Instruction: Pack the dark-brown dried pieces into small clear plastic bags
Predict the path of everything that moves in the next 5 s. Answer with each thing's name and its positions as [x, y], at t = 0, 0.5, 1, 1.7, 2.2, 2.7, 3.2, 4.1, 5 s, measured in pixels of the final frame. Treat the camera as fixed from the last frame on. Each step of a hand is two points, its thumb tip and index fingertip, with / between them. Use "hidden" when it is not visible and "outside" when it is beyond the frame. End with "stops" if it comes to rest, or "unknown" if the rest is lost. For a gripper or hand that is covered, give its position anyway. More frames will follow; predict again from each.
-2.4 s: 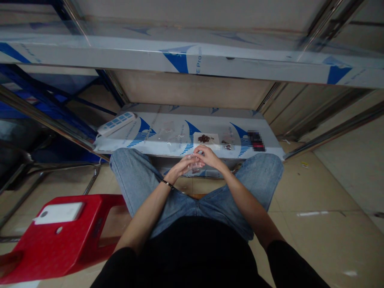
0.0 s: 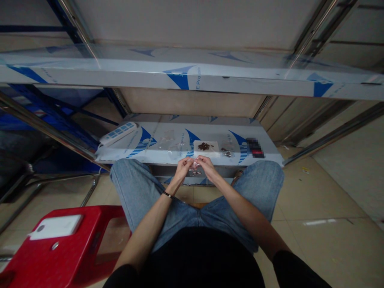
small clear plastic bag: [195, 166] [195, 166] [193, 166] [193, 165] [233, 152] [227, 150] stops
small clear plastic bag: hidden hidden hidden hidden hidden [182, 147] [178, 145] [194, 161] [191, 165]
left hand: [195, 160]/[195, 163] [195, 160]/[195, 164] [195, 161]/[195, 163] [193, 159]/[193, 163] [184, 160]/[185, 163] [189, 163]/[189, 163] [183, 155]/[183, 152] [187, 159]/[187, 162] [188, 154]/[196, 164]
right hand: [194, 159]/[197, 164] [194, 159]/[197, 164] [194, 159]/[196, 163] [195, 159]/[196, 163] [234, 145]/[236, 144] unknown

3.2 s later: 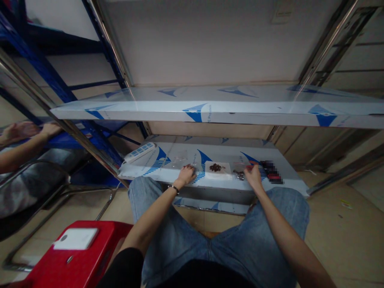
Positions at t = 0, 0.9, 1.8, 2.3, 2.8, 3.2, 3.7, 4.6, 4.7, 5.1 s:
small clear plastic bag: [191, 165] [206, 183] [202, 187] [207, 190] [207, 188] [205, 189] [206, 190] hidden hidden hidden
left hand: [195, 175]/[195, 172] [199, 179]/[199, 183] [199, 175]/[208, 186] [211, 196]/[215, 194] [209, 190]/[211, 189] [206, 191]/[210, 188] [205, 192]/[210, 187] [204, 194]/[208, 193] [205, 195]/[208, 194] [206, 199]/[210, 197]
right hand: [245, 169]/[249, 162] [216, 185]/[213, 182] [213, 181]/[214, 179] [211, 184]/[207, 187] [207, 188]/[205, 188] [207, 190]/[201, 189] [207, 189]/[204, 190] [207, 199]/[201, 200] [207, 202]/[201, 201] [203, 203]/[199, 203]

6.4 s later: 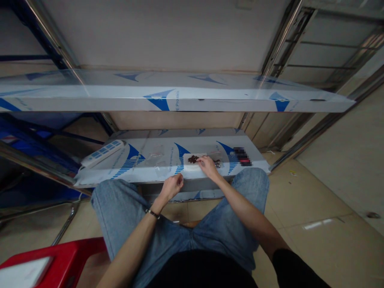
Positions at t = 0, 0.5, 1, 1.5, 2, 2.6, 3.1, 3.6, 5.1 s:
small clear plastic bag: [181, 180] [181, 184] [183, 185] [183, 182] [185, 181] [185, 185] [185, 187] [186, 187] [187, 183]
dark-brown dried piece: hidden hidden [201, 161] [196, 162] [186, 175] hidden hidden hidden hidden
dark-brown dried piece: hidden hidden hidden hidden hidden hidden hidden [198, 160] [186, 176]
left hand: [181, 182]/[182, 182] [182, 186]/[183, 186] [184, 189]/[185, 187] [187, 185]/[186, 184] [188, 186]/[188, 184] [189, 189]/[190, 186] [189, 190]/[190, 188] [190, 191]/[190, 189] [193, 187]/[193, 185]
right hand: [200, 163]/[196, 162] [203, 160]/[202, 160] [203, 161]/[202, 161] [197, 163]/[195, 163] [186, 176]/[185, 178] [198, 164]/[196, 162] [196, 163]/[197, 163] [200, 161]/[198, 162] [185, 178]/[184, 179]

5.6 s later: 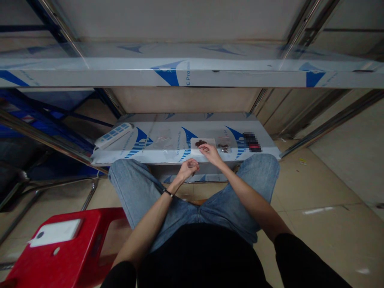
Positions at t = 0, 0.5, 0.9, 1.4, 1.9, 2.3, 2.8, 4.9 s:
dark-brown dried piece: hidden hidden hidden hidden [200, 144] [194, 153] [190, 162] hidden
left hand: [200, 167]/[198, 165] [194, 160]/[195, 159] [194, 162]/[195, 159] [194, 163]/[196, 161] [196, 165]/[197, 162] [200, 166]/[198, 164] [201, 168]/[199, 160] unknown
right hand: [200, 151]/[198, 149] [204, 149]/[200, 146] [200, 148]/[199, 147] [201, 147]/[200, 147] [201, 145]/[200, 145] [195, 153]/[194, 154] [192, 163]/[191, 164] [197, 155]/[199, 157]

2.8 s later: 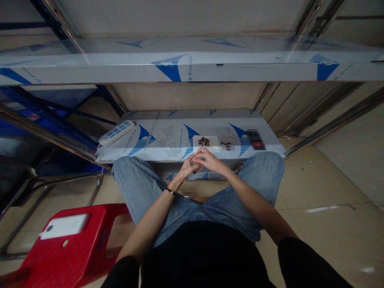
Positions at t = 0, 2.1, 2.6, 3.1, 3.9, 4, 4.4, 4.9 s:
right hand: [195, 161]/[193, 162] [199, 152]/[201, 155] [199, 153]/[201, 155] [199, 153]/[200, 155] [206, 146]/[203, 141] [208, 146]/[205, 141] [208, 145]/[207, 144] [209, 140]/[207, 140]

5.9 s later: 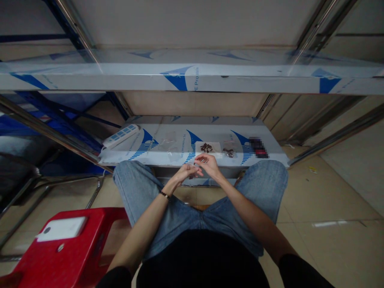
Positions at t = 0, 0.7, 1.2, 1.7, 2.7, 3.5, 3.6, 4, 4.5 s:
dark-brown dried piece: hidden hidden hidden hidden [207, 149] [200, 159] [199, 159] [197, 161] hidden
left hand: [200, 169]/[201, 172] [197, 168]/[200, 169] [196, 165]/[201, 164] [198, 172]/[203, 166] [197, 169]/[196, 169] [200, 170]/[202, 166] [200, 170]/[202, 167] [200, 169]/[202, 169] [200, 173]/[200, 166]
right hand: [194, 160]/[195, 160] [193, 162]/[192, 165] [195, 161]/[195, 163] [197, 159]/[196, 161] [208, 152]/[208, 152] [197, 159]/[199, 159] [196, 160]/[199, 160] [195, 160]/[197, 162] [199, 157]/[198, 161]

